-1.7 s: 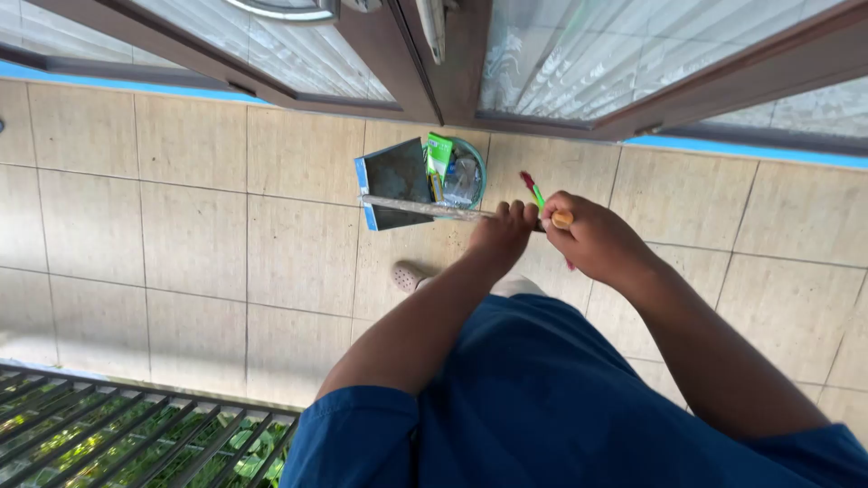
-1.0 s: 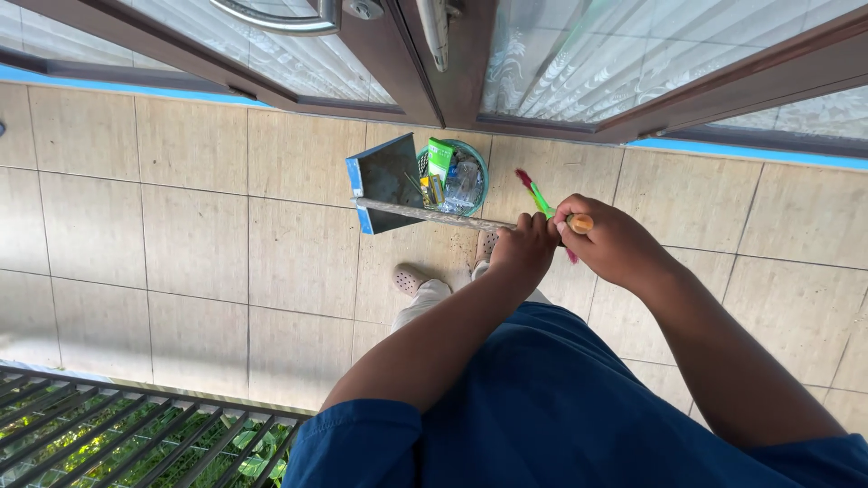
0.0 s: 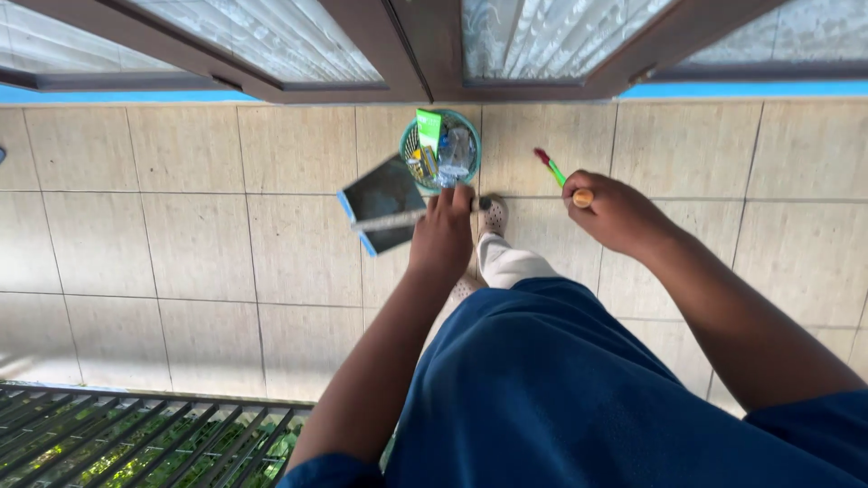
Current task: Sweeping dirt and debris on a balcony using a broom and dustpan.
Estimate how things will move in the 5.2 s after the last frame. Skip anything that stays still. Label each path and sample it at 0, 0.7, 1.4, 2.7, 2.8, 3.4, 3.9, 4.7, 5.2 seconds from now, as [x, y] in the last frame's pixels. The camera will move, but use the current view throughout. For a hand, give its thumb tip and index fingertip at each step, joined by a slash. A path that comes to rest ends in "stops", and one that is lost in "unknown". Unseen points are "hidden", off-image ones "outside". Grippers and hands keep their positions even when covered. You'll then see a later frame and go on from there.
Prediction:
long-handled blue-grey dustpan: [381, 205] [363, 169] [392, 266] [361, 227] [363, 229] [448, 241] [497, 263] [384, 251] [353, 239]
green broom with red bristles: [559, 176] [521, 169] [505, 192] [492, 188] [497, 192] [517, 226] [480, 248] [359, 269] [334, 266]
left hand: [460, 219]/[469, 204] [422, 198]/[431, 181] [362, 293]/[358, 291] [358, 267]/[355, 264] [361, 269]/[357, 266] [445, 271]/[438, 256] [458, 293]/[458, 273] [370, 326]/[367, 323] [345, 324]/[345, 322]
right hand: [569, 205]/[569, 199] [517, 185]/[518, 179] [542, 189]/[538, 182] [531, 225]/[530, 210] [539, 221]/[525, 225] [510, 255]/[507, 249] [445, 315]/[449, 303] [544, 191]/[549, 179] [512, 185]/[512, 184]

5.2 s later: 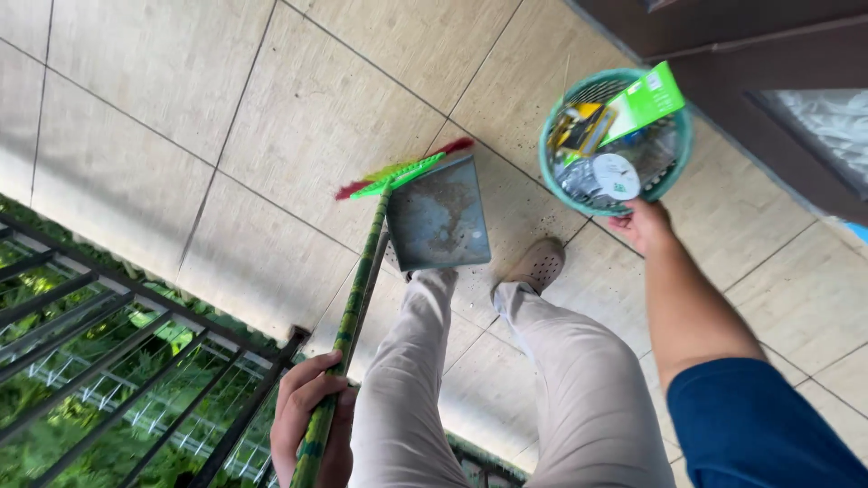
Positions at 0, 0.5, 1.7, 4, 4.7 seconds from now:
long-handled blue-grey dustpan: [437, 216] [411, 277] [447, 269] [544, 377] outside
green broom with red bristles: [372, 244] [329, 296] [350, 315] [512, 461] outside
teal plastic waste basket with trash: [614, 142] [552, 114] [554, 34] hidden hidden
left hand: [348, 391]/[348, 385] [308, 442]/[303, 434] [343, 442]/[332, 434] outside/[393, 468] outside
right hand: [624, 202]/[621, 196] [595, 182]/[591, 185] [569, 101]/[560, 106] outside outside

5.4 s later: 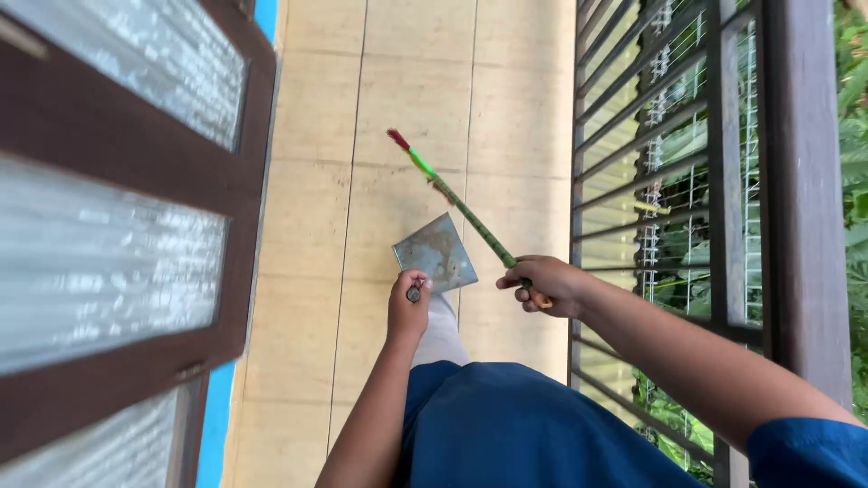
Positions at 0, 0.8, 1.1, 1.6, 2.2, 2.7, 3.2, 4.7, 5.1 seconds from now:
long-handled blue-grey dustpan: [434, 253] [370, 230] [350, 227] [363, 213] [355, 190] [383, 156] [386, 112] [404, 122] [413, 119]
green broom with red bristles: [454, 201] [397, 163] [377, 153] [393, 138] [481, 78] [436, 114] [470, 20] [432, 103] [484, 61]
left hand: [428, 278]/[425, 274] [351, 237]/[347, 234] [332, 250]/[327, 247] [340, 257]/[337, 256] [354, 239]/[348, 241] [395, 197]/[393, 196] [411, 149]/[408, 147] [427, 159]/[427, 155] [429, 161]/[425, 160]
right hand: [512, 271]/[510, 266] [436, 234]/[436, 238] [417, 213]/[419, 220] [445, 210]/[450, 214] [504, 128]/[509, 133] [484, 177]/[490, 180] [511, 87]/[516, 92] [492, 145]/[489, 155] [548, 119]/[554, 123]

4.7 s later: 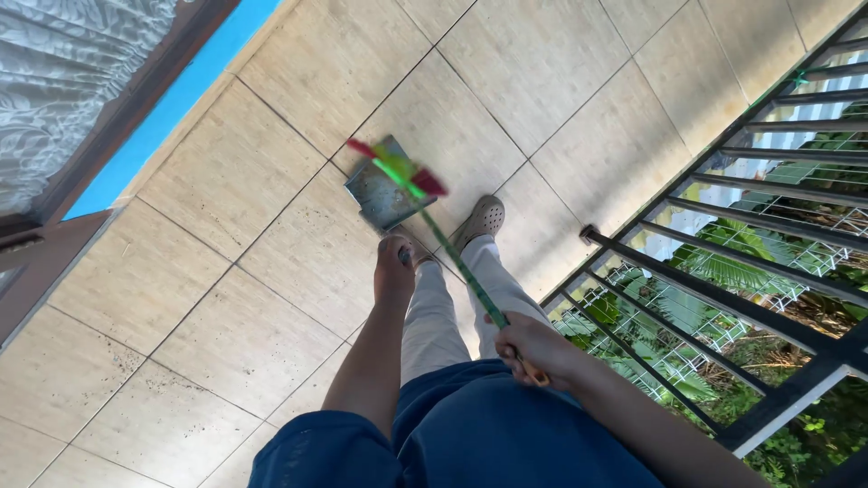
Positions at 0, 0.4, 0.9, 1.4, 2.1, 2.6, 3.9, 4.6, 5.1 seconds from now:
long-handled blue-grey dustpan: [384, 191] [397, 188] [418, 211] [426, 219] [405, 222] [402, 212] [400, 196] [370, 186] [352, 193]
green broom with red bristles: [429, 220] [517, 177] [494, 249] [553, 248] [452, 268] [582, 217] [425, 248] [520, 63] [466, 119]
left hand: [408, 253]/[408, 248] [409, 254]/[405, 253] [423, 272]/[422, 274] [412, 275]/[414, 276] [413, 278]/[411, 279] [403, 281]/[402, 280] [397, 261]/[398, 257] [371, 254]/[367, 255] [374, 238]/[373, 238]
right hand: [500, 337]/[491, 320] [583, 330]/[586, 307] [504, 356]/[501, 349] [586, 403]/[583, 379] [485, 380]/[478, 362] [559, 316]/[554, 318] [486, 406]/[467, 376] [535, 162]/[537, 168] [546, 224]/[534, 223]

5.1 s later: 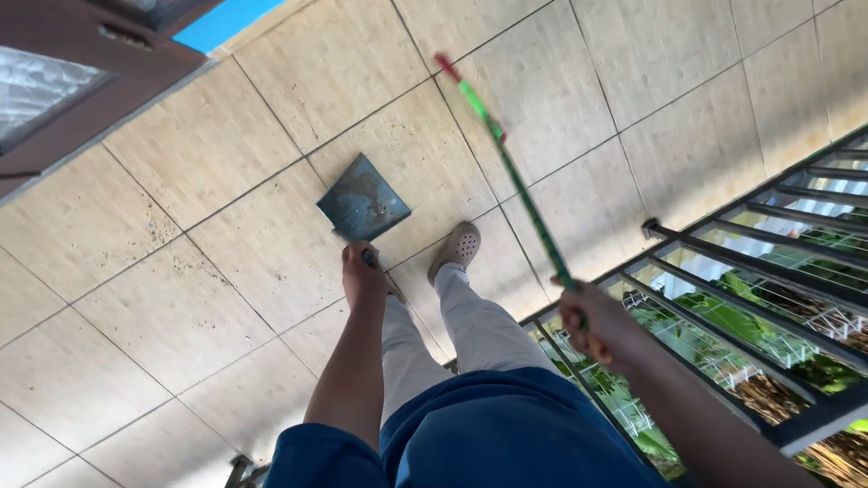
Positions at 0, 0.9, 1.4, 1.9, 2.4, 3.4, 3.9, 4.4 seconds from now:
long-handled blue-grey dustpan: [362, 201] [358, 209] [364, 202] [369, 195] [351, 207] [337, 219] [331, 232] [323, 228]
green broom with red bristles: [509, 163] [398, 223] [540, 145] [402, 207] [426, 192] [399, 178] [325, 135] [337, 209]
left hand: [373, 253]/[372, 253] [378, 253]/[378, 249] [383, 259]/[385, 254] [386, 264]/[384, 258] [381, 262]/[377, 261] [356, 270]/[352, 271] [352, 283]/[347, 285] [350, 273]/[345, 273]
right hand: [568, 294]/[553, 288] [531, 362]/[515, 343] [548, 233]/[546, 236] [512, 343]/[500, 323] [468, 319]/[466, 308] [477, 274]/[481, 281] [491, 230]/[489, 230] [458, 273]/[468, 282]

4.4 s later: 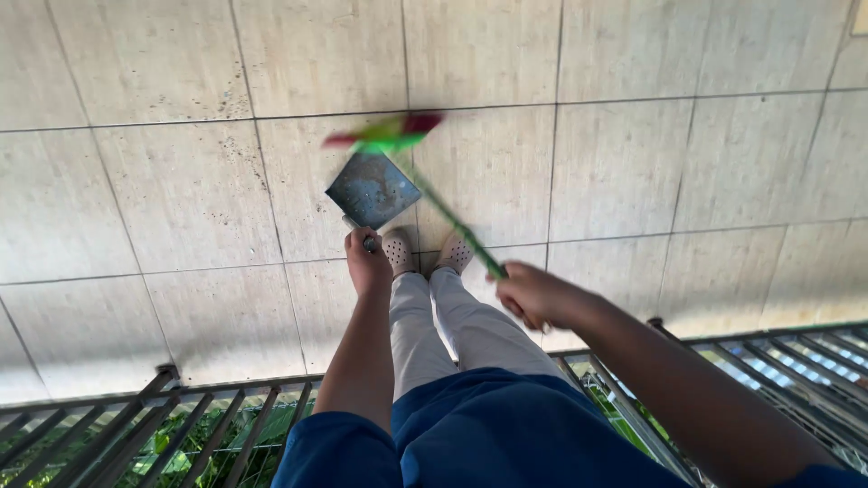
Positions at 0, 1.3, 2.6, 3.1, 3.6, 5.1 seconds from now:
long-handled blue-grey dustpan: [372, 190] [404, 201] [427, 255] [471, 213] [431, 199] [493, 215]
green broom with red bristles: [420, 184] [446, 201] [562, 247] [617, 204] [677, 196] [617, 329]
left hand: [375, 242]/[372, 240] [379, 261]/[377, 257] [370, 307]/[370, 304] [396, 279]/[391, 279] [369, 255]/[362, 253] [449, 264]/[447, 262]
right hand: [500, 294]/[507, 306] [573, 367]/[552, 355] [553, 298]/[550, 305] [619, 267]/[624, 254] [646, 256]/[641, 266] [557, 372]/[560, 360]

